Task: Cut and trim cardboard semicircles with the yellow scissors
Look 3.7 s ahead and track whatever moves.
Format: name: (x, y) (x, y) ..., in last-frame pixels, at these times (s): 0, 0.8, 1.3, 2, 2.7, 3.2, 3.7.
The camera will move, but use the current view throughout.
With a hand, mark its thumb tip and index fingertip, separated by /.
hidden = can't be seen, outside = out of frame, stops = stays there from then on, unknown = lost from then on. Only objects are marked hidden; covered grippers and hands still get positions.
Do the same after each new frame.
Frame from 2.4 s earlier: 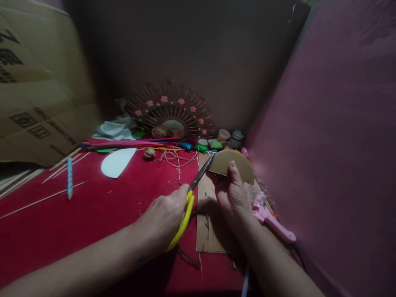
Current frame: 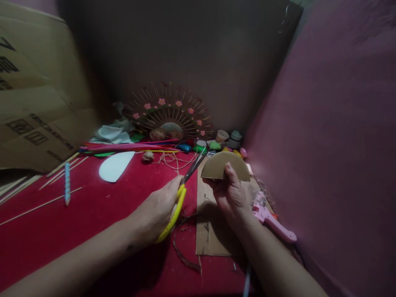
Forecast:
yellow-handled scissors: (183, 187) (184, 192) (182, 191) (178, 188) (176, 178) (175, 171) (172, 183)
brown cardboard semicircle: (226, 167) (224, 168) (223, 168) (219, 171) (219, 172) (216, 176) (210, 182)
left hand: (180, 194)/(187, 185) (181, 206)/(186, 181) (179, 205)/(186, 187) (174, 198)/(185, 177) unknown
right hand: (227, 164)/(227, 156) (222, 166)/(222, 160) (222, 166)/(223, 158) (217, 169)/(215, 161) (218, 169)/(214, 165) (214, 175)/(211, 169) (209, 182)/(206, 171)

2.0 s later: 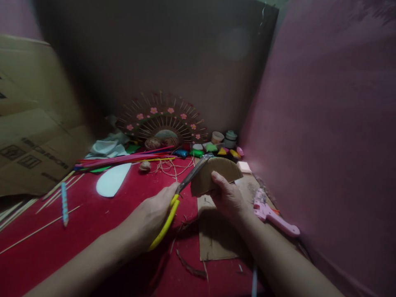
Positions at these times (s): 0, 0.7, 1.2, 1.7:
yellow-handled scissors: (176, 196) (174, 186) (171, 179) (169, 192)
brown cardboard semicircle: (215, 174) (215, 175) (213, 179) (207, 186)
right hand: (213, 173)/(211, 165) (214, 172)/(210, 168) (210, 179)/(207, 173) (206, 187)/(203, 175)

